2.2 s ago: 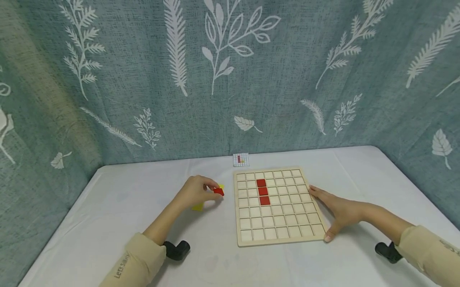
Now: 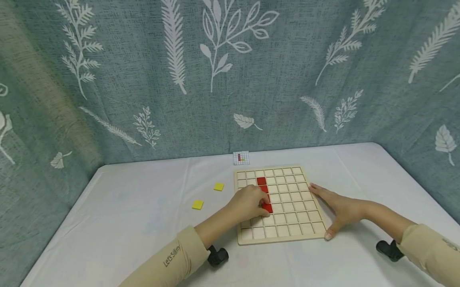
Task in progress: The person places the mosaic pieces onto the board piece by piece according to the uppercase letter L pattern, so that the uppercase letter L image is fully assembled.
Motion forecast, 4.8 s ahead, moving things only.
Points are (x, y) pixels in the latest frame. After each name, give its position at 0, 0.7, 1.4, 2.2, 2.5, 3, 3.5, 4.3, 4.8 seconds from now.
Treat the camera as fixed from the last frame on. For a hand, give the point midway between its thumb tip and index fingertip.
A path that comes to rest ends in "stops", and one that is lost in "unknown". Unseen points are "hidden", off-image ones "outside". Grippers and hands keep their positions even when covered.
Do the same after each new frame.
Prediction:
left hand: (259, 208) (260, 209) (265, 213) (214, 213) (202, 206) (193, 204) stops

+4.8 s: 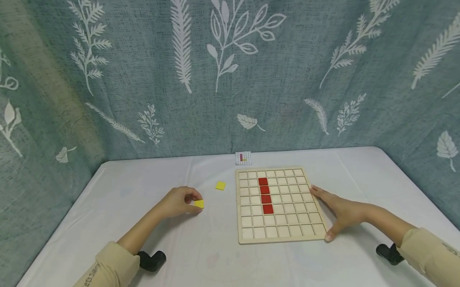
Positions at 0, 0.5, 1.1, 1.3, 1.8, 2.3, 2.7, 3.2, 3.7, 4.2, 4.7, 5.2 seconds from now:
yellow square mosaic tile: (199, 204) (198, 203) (201, 202) (200, 202) (209, 205) (233, 204) (251, 202) (273, 200) (276, 207) stops
left hand: (194, 204) (193, 203) (195, 202) (195, 202) (203, 205) (226, 204) (244, 202) (265, 200) (267, 205) (271, 207) stops

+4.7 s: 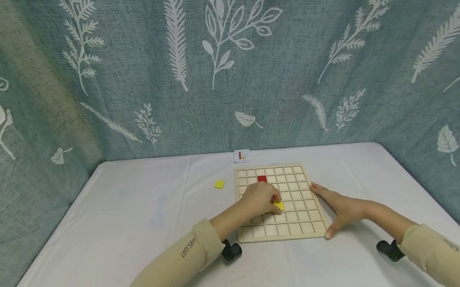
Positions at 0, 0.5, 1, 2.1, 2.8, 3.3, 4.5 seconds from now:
left hand: (270, 206) (273, 207) (279, 209) (219, 184) (213, 183) stops

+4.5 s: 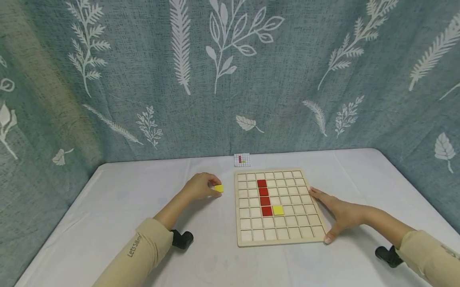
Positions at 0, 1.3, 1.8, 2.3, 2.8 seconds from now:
yellow square mosaic tile: (218, 188) (231, 192) (257, 200) (282, 204) (289, 209)
left hand: (212, 188) (225, 192) (251, 201) (273, 204) (280, 209)

